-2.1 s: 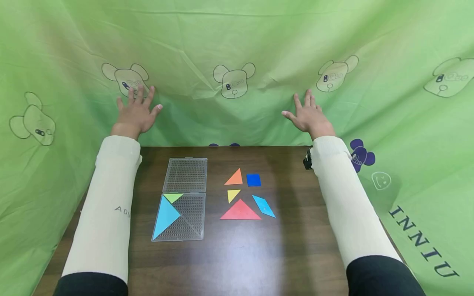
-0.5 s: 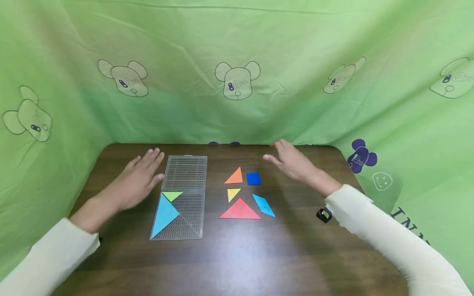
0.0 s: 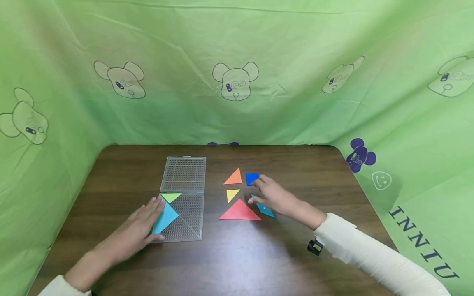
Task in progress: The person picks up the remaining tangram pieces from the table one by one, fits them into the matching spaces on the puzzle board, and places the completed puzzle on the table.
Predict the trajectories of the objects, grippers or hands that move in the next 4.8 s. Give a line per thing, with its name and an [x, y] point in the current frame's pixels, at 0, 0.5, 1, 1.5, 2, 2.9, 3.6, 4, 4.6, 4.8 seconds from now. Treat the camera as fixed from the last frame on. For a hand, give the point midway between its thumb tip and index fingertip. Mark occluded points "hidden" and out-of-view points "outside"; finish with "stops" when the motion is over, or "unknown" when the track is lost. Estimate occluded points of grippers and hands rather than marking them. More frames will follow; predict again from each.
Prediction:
large red triangle piece: [240, 211] [240, 211] [239, 212] [239, 211] [240, 211] [201, 215] [188, 220] [185, 222] stops
left hand: [168, 221] [172, 233] [171, 231] [174, 228] [179, 225] stops
right hand: [255, 195] [244, 209] [241, 213] [241, 211] [244, 206] [207, 207] [194, 213] stops

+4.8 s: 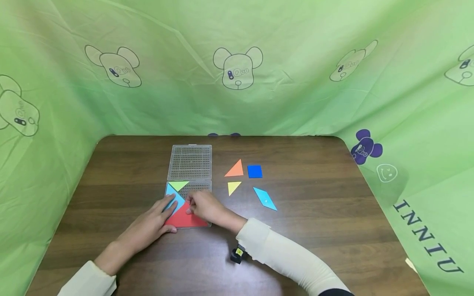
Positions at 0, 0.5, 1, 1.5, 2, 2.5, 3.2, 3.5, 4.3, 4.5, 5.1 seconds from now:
light blue parallelogram piece: [265, 199] [265, 199] [265, 199] [265, 199] [265, 199] [265, 199] [265, 199] [261, 195] [266, 200] [261, 196] [247, 187]
right hand: [193, 209] [193, 209] [192, 209] [192, 208] [193, 208] [195, 208] [263, 194] [265, 195] [265, 193] [262, 189] [249, 180]

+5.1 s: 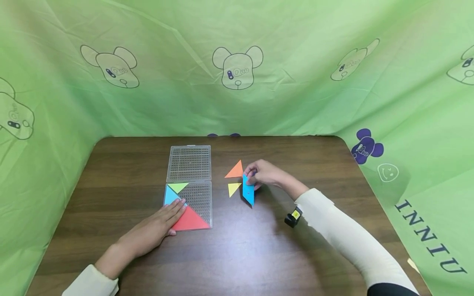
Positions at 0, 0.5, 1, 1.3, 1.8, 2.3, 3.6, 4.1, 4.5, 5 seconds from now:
light blue parallelogram piece: [248, 189] [231, 186] [215, 191] [208, 195] [204, 203] [204, 208] stops
right hand: [250, 181] [232, 176] [215, 178] [208, 183] [204, 191] [202, 198] stops

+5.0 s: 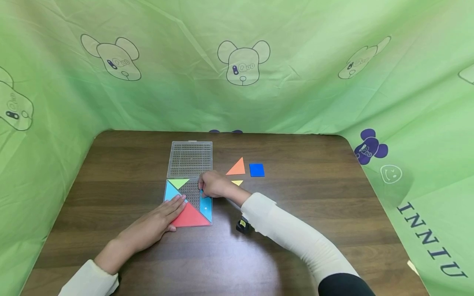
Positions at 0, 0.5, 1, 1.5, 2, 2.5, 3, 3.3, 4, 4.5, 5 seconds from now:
dark blue square piece: [257, 170] [257, 170] [257, 170] [257, 170] [257, 170] [257, 170] [257, 170] [256, 171] [259, 169] [258, 168] [241, 168]
right hand: [205, 195] [206, 195] [205, 198] [204, 199] [204, 199] [213, 184] [258, 162] [258, 168] [261, 168] [261, 163] [246, 163]

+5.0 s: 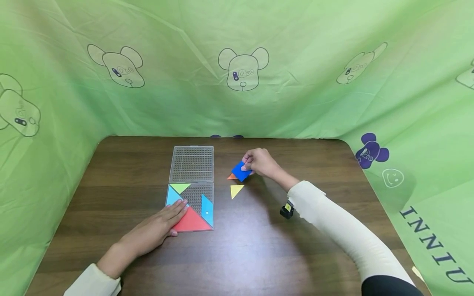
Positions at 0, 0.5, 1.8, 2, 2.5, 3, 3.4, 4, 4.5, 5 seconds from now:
dark blue square piece: [241, 172] [226, 173] [206, 179] [203, 182] [195, 190] [190, 193] stops
right hand: [247, 167] [233, 169] [214, 174] [210, 176] [201, 184] [197, 188] stops

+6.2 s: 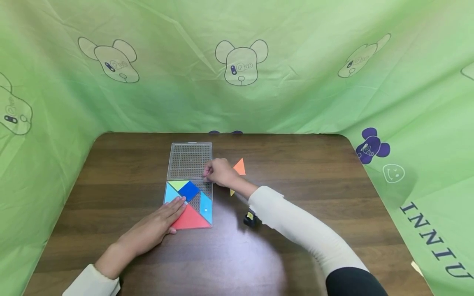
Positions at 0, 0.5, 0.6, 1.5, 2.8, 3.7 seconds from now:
small yellow triangle piece: [232, 192] [232, 192] [233, 187] [235, 186] [237, 185] [230, 182]
right hand: [209, 179] [235, 187] [235, 189] [235, 188] [239, 188] [233, 180]

